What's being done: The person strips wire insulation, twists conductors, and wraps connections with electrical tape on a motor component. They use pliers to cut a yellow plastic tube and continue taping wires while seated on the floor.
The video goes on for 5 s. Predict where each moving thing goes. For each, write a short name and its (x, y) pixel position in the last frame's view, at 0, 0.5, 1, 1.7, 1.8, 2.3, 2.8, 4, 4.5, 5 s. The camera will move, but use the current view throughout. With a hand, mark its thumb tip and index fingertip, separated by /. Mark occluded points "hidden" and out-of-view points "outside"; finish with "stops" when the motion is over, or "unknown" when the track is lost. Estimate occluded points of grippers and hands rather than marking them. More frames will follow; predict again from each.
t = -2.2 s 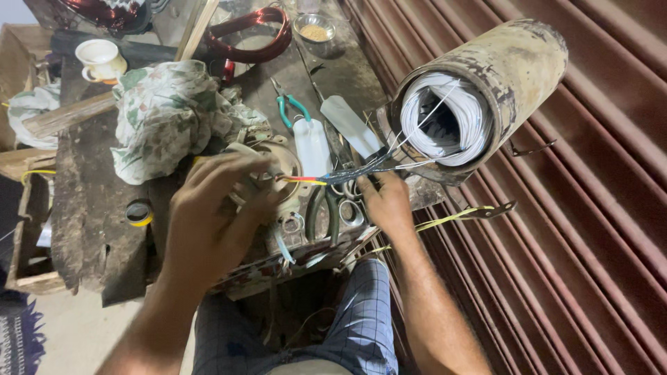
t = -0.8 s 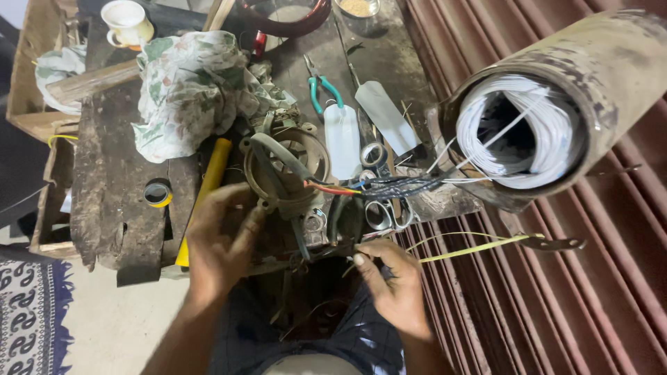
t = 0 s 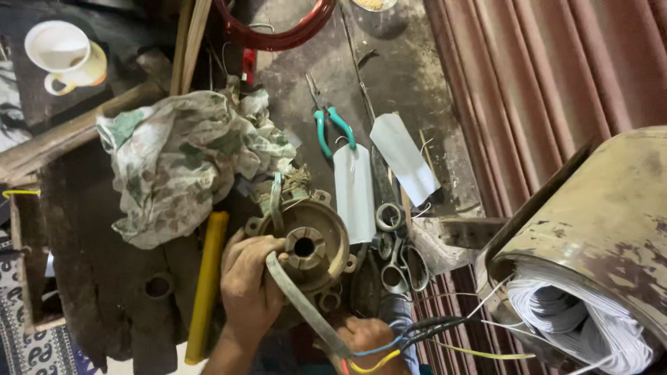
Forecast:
round metal motor end cover: (304, 246) (294, 223) (292, 228) (305, 242) hidden hidden hidden (296, 235) stops
grey cable with taped coloured wires: (328, 335) (309, 270) (311, 283) (350, 327) (343, 308) (344, 287) (364, 319) (346, 295) (342, 280) (352, 292)
left hand: (283, 251)/(278, 241) (259, 218)/(258, 214) (259, 208)/(253, 212) (253, 217)/(242, 214) unknown
right hand: (328, 345)/(343, 337) (316, 286)/(314, 274) (327, 265)/(320, 288) (323, 293)/(324, 281) (313, 312)/(313, 296) (331, 293)/(331, 297) (375, 340)/(392, 322) (368, 346)/(371, 343) (334, 322)/(326, 292) (315, 305)/(301, 291)

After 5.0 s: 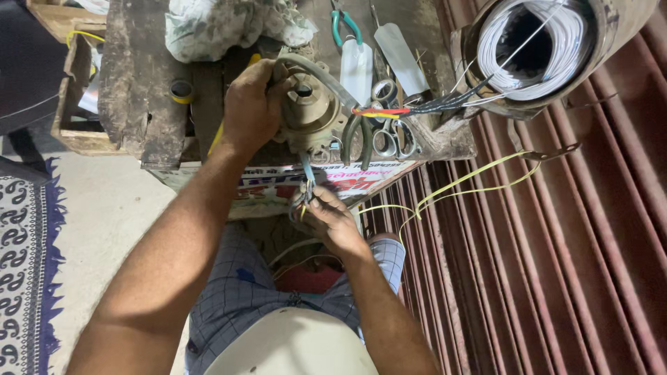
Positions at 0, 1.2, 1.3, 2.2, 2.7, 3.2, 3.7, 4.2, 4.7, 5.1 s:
round metal motor end cover: (305, 104) (308, 105) (306, 106) (304, 102) (307, 86) stops
grey cable with taped coloured wires: (347, 102) (348, 114) (348, 116) (354, 140) (333, 137) (370, 148) (382, 145) (390, 137) (399, 124) (412, 98)
left hand: (289, 78)/(281, 74) (286, 86)/(281, 72) (286, 86)/(281, 73) (277, 83)/(275, 71) (343, 154)/(349, 141) (382, 180)/(379, 144) (412, 155)/(393, 119) (424, 146)/(413, 144) (403, 141)/(413, 123) (393, 97)/(427, 105)
right hand: (307, 195)/(296, 185) (319, 217)/(313, 204) (317, 215)/(313, 205) (295, 178)/(294, 179) (291, 176)/(293, 178) (477, 136)/(505, 124) (462, 59)/outside (485, 79)/(539, 33) (471, 81)/(494, 40) (446, 130)/(463, 97)

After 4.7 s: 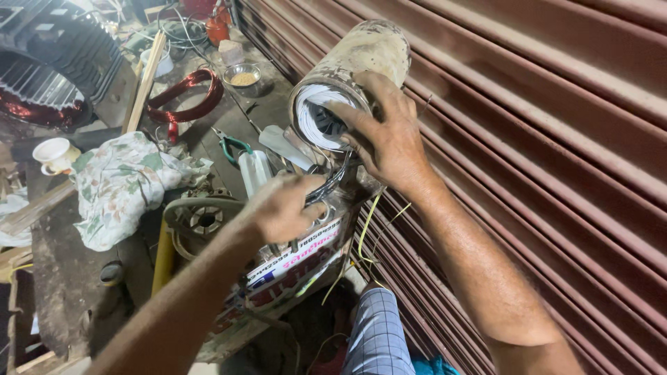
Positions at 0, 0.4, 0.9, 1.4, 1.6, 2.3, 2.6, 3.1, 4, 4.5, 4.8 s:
grey cable with taped coloured wires: (313, 196) (312, 171) (308, 161) (317, 160) (324, 162) (318, 166) (319, 167) (315, 164) (319, 171) (315, 181) (317, 167)
left hand: (323, 207)/(325, 188) (296, 179)/(328, 169) (296, 151)/(311, 141) (316, 139)/(331, 125) (322, 143)/(340, 125) (299, 151)/(330, 139) (311, 156)/(330, 146) (315, 157)/(337, 141) (313, 161)/(324, 156) (298, 200)/(311, 178) (291, 183)/(312, 166)
right hand: (340, 140)/(332, 109) (345, 183)/(346, 152) (336, 182)/(345, 142) (342, 174)/(352, 145) (352, 179)/(358, 142) (332, 185)/(332, 177) (345, 177)/(348, 174) (337, 179)/(335, 176) (336, 178)/(338, 164) (341, 178)/(340, 159) (341, 174)/(339, 162)

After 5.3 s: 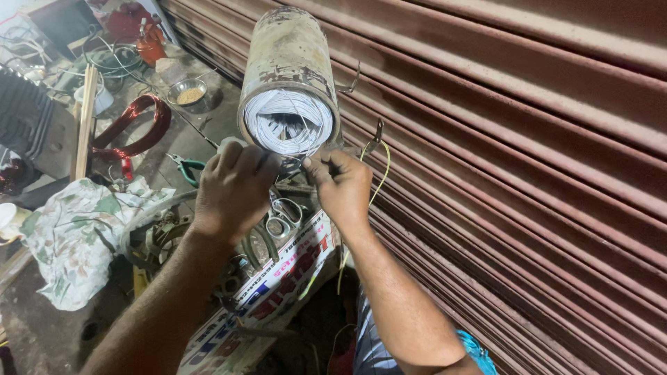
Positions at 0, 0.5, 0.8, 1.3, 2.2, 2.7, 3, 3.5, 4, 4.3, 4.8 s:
grey cable with taped coloured wires: (285, 167) (284, 165) (280, 168) (285, 170) (292, 167) (295, 168) (298, 173) (293, 168) (284, 169) (286, 169) (287, 164)
left hand: (265, 169)/(271, 163) (266, 164)/(271, 161) (260, 162)/(268, 152) (269, 155)/(283, 138) (270, 163)/(284, 148) (272, 173)/(288, 144) (268, 171)/(278, 151) (273, 170)/(287, 135) (283, 179)/(286, 136) (274, 178)/(285, 146) (272, 171)/(293, 135)
right hand: (308, 161)/(312, 159) (319, 148)/(347, 142) (324, 151)/(327, 128) (320, 154)/(334, 129) (321, 144)/(329, 138) (323, 138)/(334, 132) (325, 136)/(348, 126) (323, 138)/(341, 118) (305, 180)/(320, 158) (307, 178)/(315, 163) (305, 167)/(302, 147)

